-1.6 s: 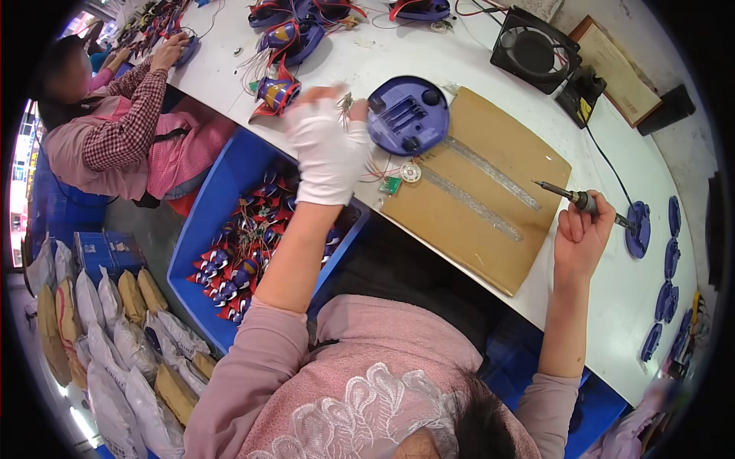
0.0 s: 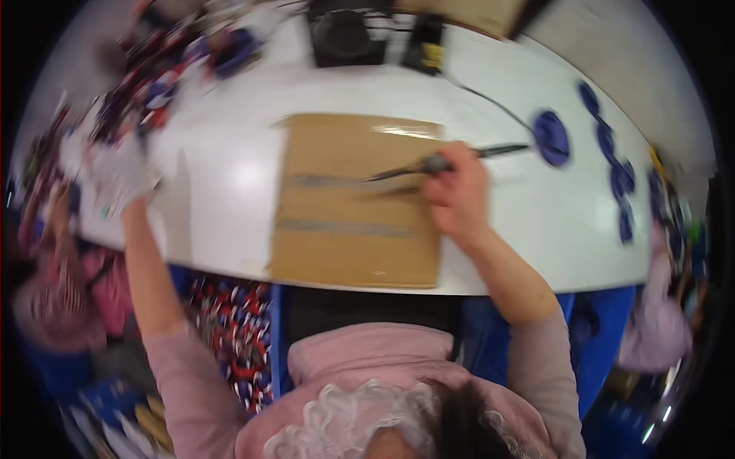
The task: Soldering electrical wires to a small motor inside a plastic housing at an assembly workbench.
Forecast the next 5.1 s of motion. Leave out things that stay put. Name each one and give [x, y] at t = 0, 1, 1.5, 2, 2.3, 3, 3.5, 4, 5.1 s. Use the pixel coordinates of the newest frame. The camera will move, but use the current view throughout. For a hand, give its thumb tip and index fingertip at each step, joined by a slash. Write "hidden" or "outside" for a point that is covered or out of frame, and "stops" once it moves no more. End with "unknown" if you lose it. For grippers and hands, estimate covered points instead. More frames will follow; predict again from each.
soldering iron: [436, 164] [465, 141] [474, 137] [485, 127] [487, 126] [478, 133] [474, 143] [469, 143] [432, 191]
round purple plastic housing: [551, 138] [532, 249] [364, 210] stops
purple and red toy body with wires: hidden hidden hidden hidden [188, 329] [86, 331] [115, 166] [150, 221] [150, 221]
left hand: [140, 115]/[100, 122] [514, 280]/[556, 213] [249, 225]/[217, 202] [211, 335]/[202, 335] [193, 329]/[175, 330] [93, 353]/[76, 324] [120, 192]/[102, 141] [236, 158]/[238, 136] [338, 249]/[335, 258]
right hand: [439, 153]/[442, 165] [479, 141]/[466, 147] [483, 127]/[481, 139] [494, 121]/[500, 140] [495, 120]/[499, 139] [487, 124]/[488, 140] [485, 132]/[484, 143] [480, 132]/[476, 142] [447, 171]/[439, 182]

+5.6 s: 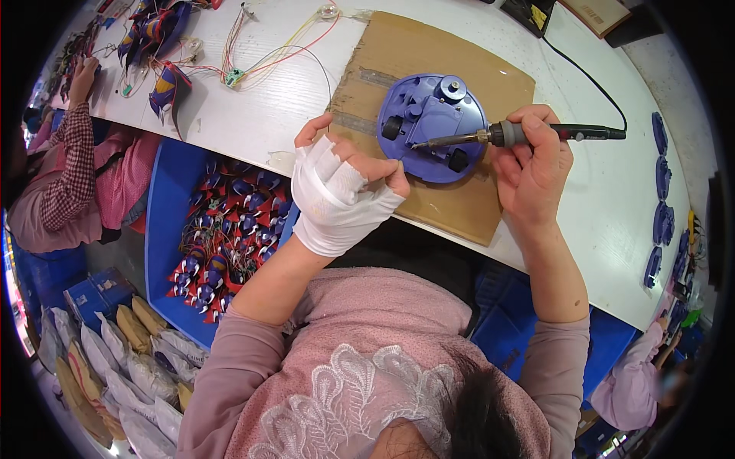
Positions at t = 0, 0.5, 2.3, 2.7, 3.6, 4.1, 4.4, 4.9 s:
soldering iron: [509, 134] [507, 133] [517, 131] [534, 128] [545, 108] [545, 119] [539, 116] [535, 119]
left hand: [388, 163]/[388, 172] [390, 163]/[389, 173] [392, 163]/[392, 171] [369, 132]/[363, 133] outside outside outside [410, 103]/[422, 97]
right hand: [534, 117]/[522, 124] [530, 116]/[518, 124] [542, 116]/[526, 119] [556, 113]/[540, 118] [563, 99]/[552, 103] [561, 108]/[552, 112] [557, 108]/[547, 115] [555, 109]/[541, 115]

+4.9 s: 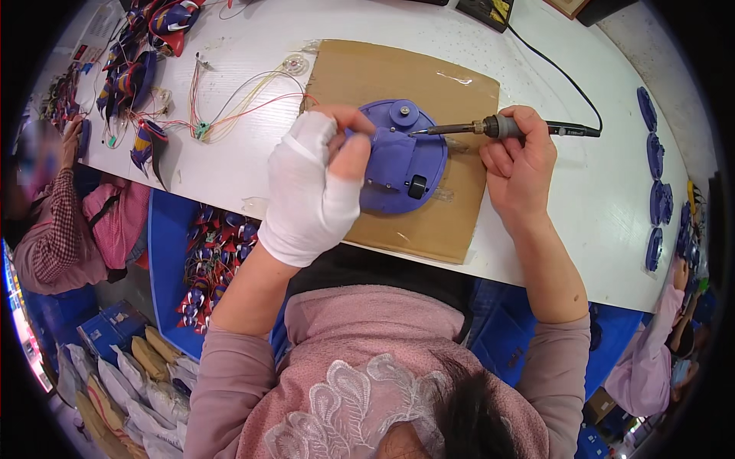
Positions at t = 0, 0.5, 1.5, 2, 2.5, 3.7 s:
left hand: [356, 142]/[368, 133] [367, 144]/[377, 125] [382, 150]/[380, 145] unknown

